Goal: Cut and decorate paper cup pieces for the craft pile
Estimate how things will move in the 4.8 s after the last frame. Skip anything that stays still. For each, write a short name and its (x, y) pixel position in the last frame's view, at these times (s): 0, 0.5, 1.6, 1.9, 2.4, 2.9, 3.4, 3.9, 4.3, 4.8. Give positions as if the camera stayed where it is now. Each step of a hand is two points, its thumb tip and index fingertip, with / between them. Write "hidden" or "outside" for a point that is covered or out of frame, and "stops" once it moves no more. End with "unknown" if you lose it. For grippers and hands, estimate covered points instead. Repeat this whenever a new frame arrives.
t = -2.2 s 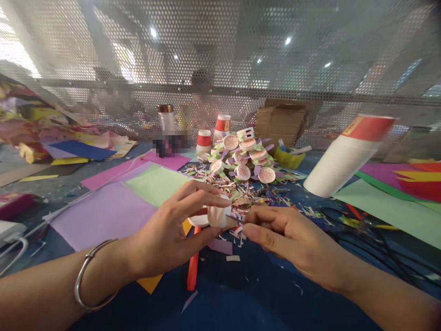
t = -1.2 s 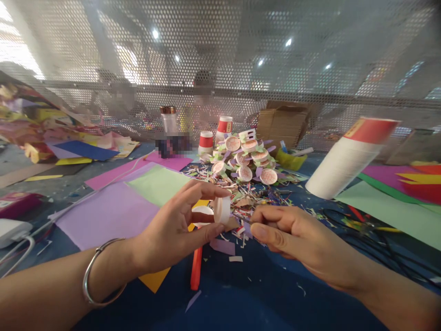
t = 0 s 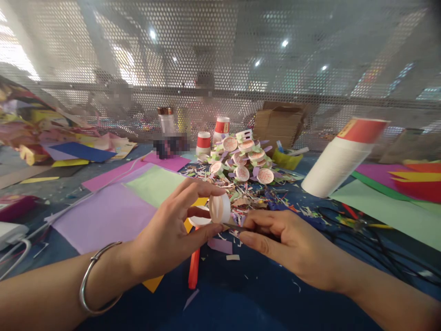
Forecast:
white paper cup base: (220, 209) (218, 220) (223, 258) (222, 250) (222, 267) (222, 242) (219, 234) (223, 237) (222, 240) (222, 242)
dark thread snips: (249, 230) (258, 226) (250, 232) (250, 231) (246, 232) (256, 210) (253, 231) (254, 236) stops
left hand: (222, 225)/(227, 196) (226, 216)/(231, 221) (231, 248)/(225, 263) (227, 242)/(222, 258) (240, 266)/(227, 272) (235, 230)/(232, 246) (227, 229)/(231, 239) (233, 240)/(238, 241) (233, 243)/(236, 251) (234, 243)/(236, 253)
right hand: (237, 236)/(243, 250) (238, 237)/(246, 236) (223, 251)/(243, 248) (226, 246)/(240, 246) (230, 260)/(243, 254) (244, 222)/(245, 229) (235, 239)/(240, 244) (237, 246)/(248, 253) (238, 247)/(258, 257) (237, 253)/(257, 259)

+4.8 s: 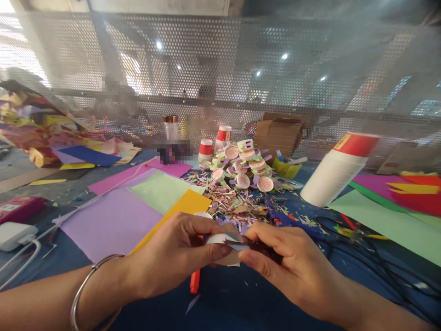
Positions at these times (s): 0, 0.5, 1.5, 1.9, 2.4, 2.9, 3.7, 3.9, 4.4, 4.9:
white paper cup base: (225, 248) (225, 253) (222, 244) (221, 236) (226, 245) (237, 261) (236, 247) (239, 252) (224, 229) (217, 217)
dark thread snips: (256, 246) (256, 248) (262, 221) (250, 224) (253, 235) (254, 232) (262, 230) (263, 233) (262, 225) (253, 232)
left hand: (236, 249)/(237, 259) (236, 252)/(242, 263) (234, 240)/(233, 248) (233, 232)/(229, 236) (236, 237)/(232, 244) (240, 261)/(232, 246) (242, 281)/(240, 227) (235, 231)/(240, 231) (234, 253)/(230, 213) (219, 232)/(223, 203)
right hand: (238, 259)/(257, 266) (237, 258)/(237, 250) (248, 223)/(252, 230) (237, 230)/(240, 237) (237, 244)/(237, 241) (237, 240)/(243, 242) (238, 235)/(246, 235) (236, 238)/(249, 239) (246, 228)/(246, 224) (241, 239)/(235, 227)

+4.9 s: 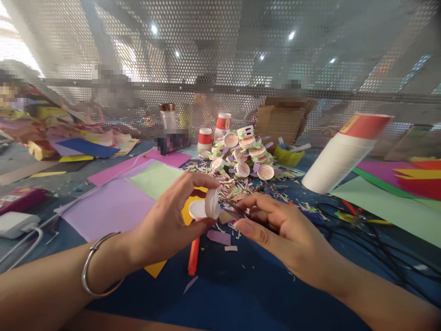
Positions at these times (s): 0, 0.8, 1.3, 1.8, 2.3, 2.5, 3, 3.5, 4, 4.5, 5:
white paper cup base: (213, 203) (213, 208) (214, 213) (214, 208) (215, 208) (215, 209) (219, 217) (228, 250) (227, 249) (226, 246) (224, 243)
dark thread snips: (249, 216) (249, 224) (248, 224) (248, 222) (246, 224) (247, 225) (253, 220) (249, 223) (250, 220) (252, 217) (246, 208)
left hand: (215, 217)/(219, 189) (200, 211)/(222, 197) (200, 215)/(228, 201) (211, 224)/(228, 195) (212, 224)/(226, 195) (213, 226)/(226, 196) (230, 221)/(232, 214) (244, 253)/(236, 262) (244, 247)/(235, 255) (247, 259)/(239, 254) (244, 236)/(236, 252)
right hand: (236, 223)/(231, 212) (232, 226)/(235, 230) (233, 227)/(233, 233) (233, 224)/(236, 231) (229, 229)/(231, 238) (230, 232)/(231, 240) (232, 229)/(241, 223) (227, 228)/(237, 233) (225, 230)/(239, 236) (227, 223)/(238, 232) (224, 226)/(235, 229)

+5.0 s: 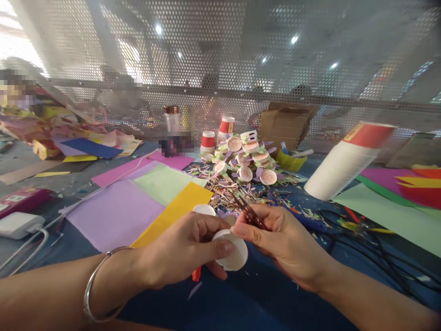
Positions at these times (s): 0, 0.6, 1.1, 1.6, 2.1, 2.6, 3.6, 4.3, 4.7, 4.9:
white paper cup base: (230, 250) (228, 232) (225, 224) (225, 230) (225, 232) (223, 229) (231, 224) (226, 217) (227, 221) (227, 222)
dark thread snips: (252, 215) (256, 208) (253, 221) (254, 228) (256, 231) (261, 217) (254, 212) (260, 219) stops
left hand: (251, 245)/(241, 259) (238, 226)/(237, 239) (235, 220)/(240, 230) (238, 230)/(241, 237) (234, 233)/(233, 245) (234, 225)/(235, 232) (221, 209)/(225, 214) (223, 213)/(221, 212) (230, 216)/(226, 214) (231, 218)/(226, 218)
right hand: (231, 234)/(240, 237) (243, 215)/(242, 213) (239, 227)/(239, 220) (239, 234)/(240, 228) (240, 237)/(238, 230) (245, 218)/(247, 217) (243, 213)/(246, 214) (244, 224)/(244, 219) (243, 224)/(245, 224) (244, 223)/(246, 225)

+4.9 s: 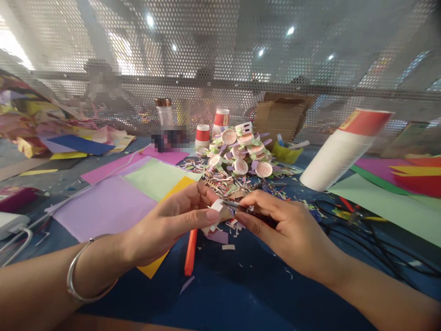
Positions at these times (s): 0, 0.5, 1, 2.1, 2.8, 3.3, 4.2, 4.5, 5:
white paper cup base: (217, 214) (213, 217) (215, 216) (223, 227) (221, 225) (221, 227) (220, 229) stops
left hand: (221, 210)/(217, 210) (216, 203)/(216, 210) (210, 194)/(230, 207) (216, 211)/(234, 222) (225, 223)/(237, 228) (227, 228)/(235, 233) (229, 225)/(232, 240) (229, 225)/(233, 240) (232, 227)/(234, 243)
right hand: (236, 215)/(239, 217) (235, 215)/(238, 219) (239, 214)/(241, 215) (242, 223)/(243, 223) (243, 220)/(243, 220) (243, 221)/(243, 220) (239, 223)/(241, 223) (240, 223)/(241, 223) (239, 226)/(241, 228)

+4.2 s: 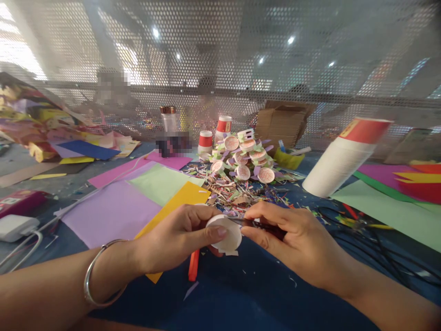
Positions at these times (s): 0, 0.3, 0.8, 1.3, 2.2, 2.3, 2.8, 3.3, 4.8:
white paper cup base: (224, 234) (224, 235) (224, 238) (222, 241) (206, 215) (204, 212) (202, 220) (206, 242) (207, 228)
dark thread snips: (260, 225) (260, 224) (260, 227) (258, 226) (254, 229) (247, 240) (246, 262) (251, 271) (251, 271)
left hand: (233, 231)/(236, 245) (233, 231)/(237, 245) (236, 233)/(238, 249) (233, 234)/(236, 248) (218, 203)/(218, 225) (217, 201)/(214, 216) (220, 210)/(212, 224) (223, 231)/(211, 247) (228, 222)/(219, 228)
right hand: (243, 229)/(245, 229) (243, 229)/(244, 229) (243, 232)/(245, 234) (241, 232)/(243, 235) (236, 237)/(240, 233) (233, 251)/(235, 241) (234, 279)/(241, 264) (233, 245)/(231, 235) (246, 223)/(242, 230)

